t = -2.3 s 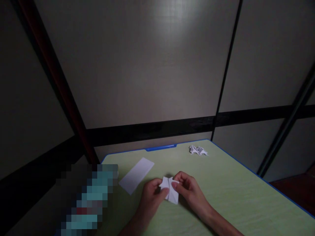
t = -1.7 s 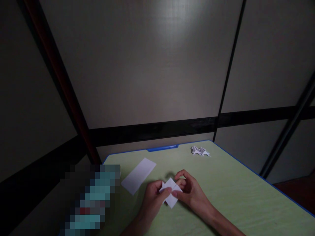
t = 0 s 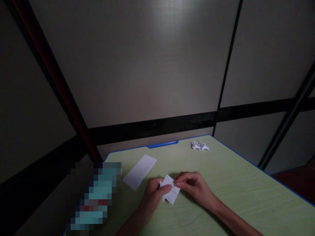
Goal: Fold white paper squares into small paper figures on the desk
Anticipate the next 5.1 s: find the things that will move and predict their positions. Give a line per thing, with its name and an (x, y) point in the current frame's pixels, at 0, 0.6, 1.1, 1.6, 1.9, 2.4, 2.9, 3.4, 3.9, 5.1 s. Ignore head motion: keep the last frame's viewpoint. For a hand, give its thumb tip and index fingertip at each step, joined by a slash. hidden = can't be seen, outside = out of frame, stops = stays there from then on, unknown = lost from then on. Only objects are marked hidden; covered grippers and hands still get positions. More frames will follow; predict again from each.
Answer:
partly folded white origami paper: (170, 189) (173, 189) (173, 191) (172, 191) (171, 190) (171, 193) (172, 192) (170, 189) (170, 182) (167, 182)
left hand: (172, 186)/(172, 191) (175, 186)/(174, 193) (177, 187)/(174, 193) (175, 185)/(173, 194) (174, 185)/(173, 192) (176, 187)/(175, 194) (177, 188)/(178, 192) (174, 184)/(175, 189) (175, 185)/(176, 185) (171, 181)/(174, 183)
right hand: (175, 184)/(175, 186) (175, 180)/(177, 183) (176, 180)/(177, 184) (177, 182)/(178, 184) (175, 180)/(178, 185) (174, 185)/(180, 193) (176, 183)/(180, 190) (177, 180)/(179, 186) (174, 185)/(178, 184) (174, 184)/(174, 189)

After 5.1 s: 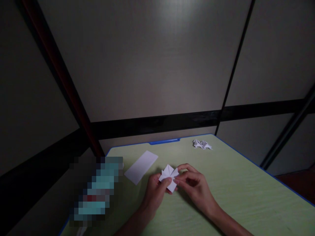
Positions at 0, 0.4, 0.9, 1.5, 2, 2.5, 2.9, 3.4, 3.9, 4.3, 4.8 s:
partly folded white origami paper: (169, 178) (171, 177) (169, 177) (170, 178) (170, 179) (170, 180) (167, 177) (168, 178) (171, 181) (170, 181) (172, 186)
left hand: (173, 177)/(176, 178) (173, 178)/(176, 179) (174, 180)/(175, 178) (171, 178)/(175, 179) (171, 178)/(175, 179) (175, 179)/(176, 179) (173, 175)/(173, 178) (173, 176)/(174, 179) (176, 181)/(176, 183) (176, 181)/(176, 182) (178, 185)/(179, 186)
right hand: (176, 180)/(176, 184) (178, 182)/(175, 188) (177, 180)/(174, 185) (179, 183)/(175, 188) (180, 186)/(173, 188) (180, 186)/(173, 189) (177, 180)/(179, 183) (175, 179)/(179, 187) (176, 182)/(178, 189) (174, 182)/(178, 189) (175, 188)/(181, 193)

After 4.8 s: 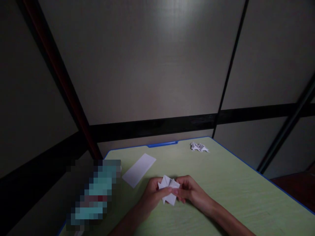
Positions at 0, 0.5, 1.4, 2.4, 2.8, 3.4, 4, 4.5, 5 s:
partly folded white origami paper: (169, 189) (169, 190) (176, 198) (170, 192) (170, 185) (172, 188) (173, 189) (174, 190) (177, 188)
left hand: (174, 188)/(175, 189) (172, 185)/(175, 189) (178, 193)/(177, 198) (170, 180)/(168, 186) (165, 175)/(165, 181) (163, 195)/(178, 196) (166, 198)/(176, 203) (163, 198)/(181, 193) (166, 201)/(183, 196)
right hand: (171, 191)/(178, 196) (173, 192)/(176, 196) (178, 185)/(182, 191) (173, 190)/(179, 195) (175, 183)/(179, 187) (178, 196)/(175, 201) (178, 191)/(178, 197) (180, 191)/(178, 195) (179, 190)/(182, 191)

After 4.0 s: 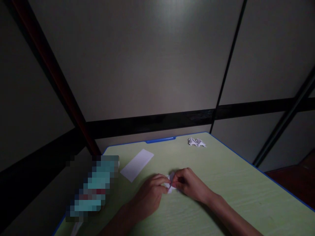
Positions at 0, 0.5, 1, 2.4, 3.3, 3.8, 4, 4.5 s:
left hand: (163, 191)/(173, 196) (160, 191)/(177, 186) (163, 193)/(180, 189) (163, 193)/(176, 195) (166, 197)/(177, 192) (165, 195)/(178, 193) (165, 196)/(179, 193) (161, 193)/(176, 191)
right hand: (175, 184)/(174, 189) (177, 184)/(175, 188) (176, 183)/(178, 184) (175, 185)/(180, 184) (176, 188)/(181, 185) (176, 187)/(182, 185) stops

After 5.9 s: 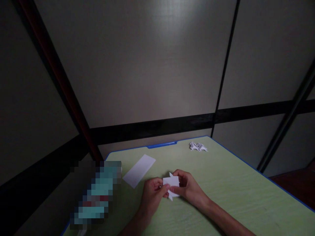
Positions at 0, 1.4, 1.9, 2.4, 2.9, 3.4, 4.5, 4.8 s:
left hand: (171, 185)/(169, 189) (167, 182)/(171, 179) (168, 184)/(174, 183) (166, 187)/(174, 190) (166, 187)/(174, 190) (167, 188)/(175, 190) (168, 182)/(169, 183) (171, 181)/(173, 195)
right hand: (169, 190)/(174, 182) (173, 177)/(176, 187) (175, 176)/(176, 185) (175, 175)/(177, 184) (175, 174)/(178, 184) (174, 177)/(175, 185) (174, 177)/(177, 184) (172, 179)/(176, 186)

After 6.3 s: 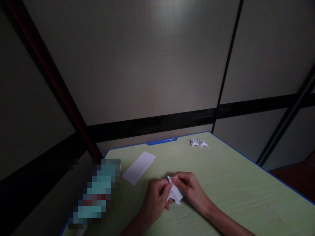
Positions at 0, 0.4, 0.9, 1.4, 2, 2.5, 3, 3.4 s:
partly folded white origami paper: (174, 190) (176, 185) (169, 173) (168, 181) (169, 185) stops
left hand: (173, 183)/(172, 195) (172, 182)/(170, 193) (169, 178)/(169, 187) (170, 181)/(169, 183) (168, 175)/(169, 186) (167, 174)/(170, 180) (164, 173)/(168, 182) (167, 175)/(169, 182)
right hand: (171, 178)/(174, 189) (174, 173)/(177, 184) (173, 180)/(177, 166) (171, 183)/(174, 181) (171, 178)/(173, 186) (172, 178)/(168, 176) (173, 182)/(166, 180) (172, 182)/(166, 179)

